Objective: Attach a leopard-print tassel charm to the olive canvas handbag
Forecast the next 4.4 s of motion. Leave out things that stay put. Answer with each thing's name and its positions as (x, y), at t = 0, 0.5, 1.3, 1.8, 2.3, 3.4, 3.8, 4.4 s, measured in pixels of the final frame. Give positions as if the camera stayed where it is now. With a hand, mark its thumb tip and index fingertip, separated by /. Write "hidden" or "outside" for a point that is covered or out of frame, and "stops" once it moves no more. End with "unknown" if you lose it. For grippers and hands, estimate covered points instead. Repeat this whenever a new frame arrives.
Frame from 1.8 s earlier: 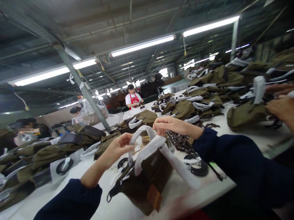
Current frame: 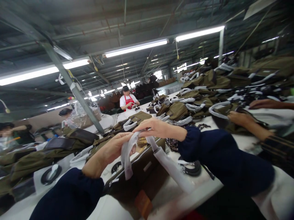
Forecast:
olive canvas handbag with white-wrapped handles: (140, 180) (142, 179) (145, 179) (145, 176) (150, 181) (146, 181) (148, 179) (149, 178)
left hand: (135, 135)/(140, 140) (131, 133)/(138, 147) (137, 140)/(137, 144) (138, 143)/(136, 149) (136, 132)/(138, 136) (140, 153)/(141, 152) (136, 157)/(140, 159) (146, 139)/(150, 147)
right hand: (139, 137)/(134, 134) (139, 132)/(139, 133) (146, 144)/(147, 143) (153, 139)/(152, 138) (149, 136)/(149, 136) (152, 140)/(153, 137) (156, 138)/(158, 143) (152, 142)/(155, 138)

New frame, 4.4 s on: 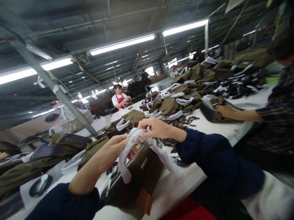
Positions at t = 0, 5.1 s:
olive canvas handbag with white-wrapped handles: (137, 176) (125, 149)
left hand: (133, 138)/(138, 145) (104, 151)/(105, 153)
right hand: (138, 140)/(142, 135) (121, 135)/(129, 137)

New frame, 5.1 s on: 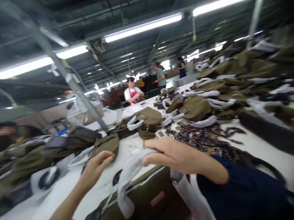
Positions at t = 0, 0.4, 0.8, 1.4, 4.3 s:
olive canvas handbag with white-wrapped handles: (145, 199) (137, 199) (134, 196) (145, 202) outside
small white wrapping strip: hidden hidden hidden (117, 146) (143, 199)
left hand: (111, 161)/(112, 162) (114, 177)/(115, 166) (125, 164)/(123, 165) (119, 154)/(114, 158) unknown
right hand: (139, 164)/(150, 164) (146, 163)/(157, 168) (147, 167)/(159, 172) (147, 173)/(148, 160) outside/(150, 209)

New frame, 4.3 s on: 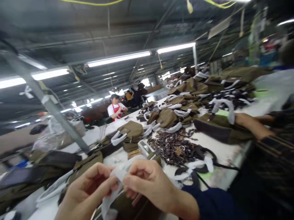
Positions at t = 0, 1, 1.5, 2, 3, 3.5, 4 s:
olive canvas handbag with white-wrapped handles: (136, 205) (150, 177) (146, 172) (127, 195) (144, 181) (136, 187) (123, 219)
right hand: (123, 182)/(124, 184) (121, 185)/(127, 193) (121, 181)/(129, 179) (123, 175)/(130, 189) (127, 165)/(123, 177) unknown

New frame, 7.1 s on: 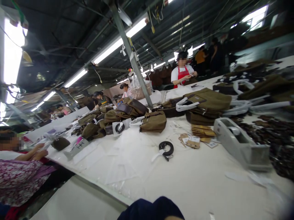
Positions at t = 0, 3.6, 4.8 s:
olive canvas handbag with white-wrapped handles: hidden outside (229, 204)

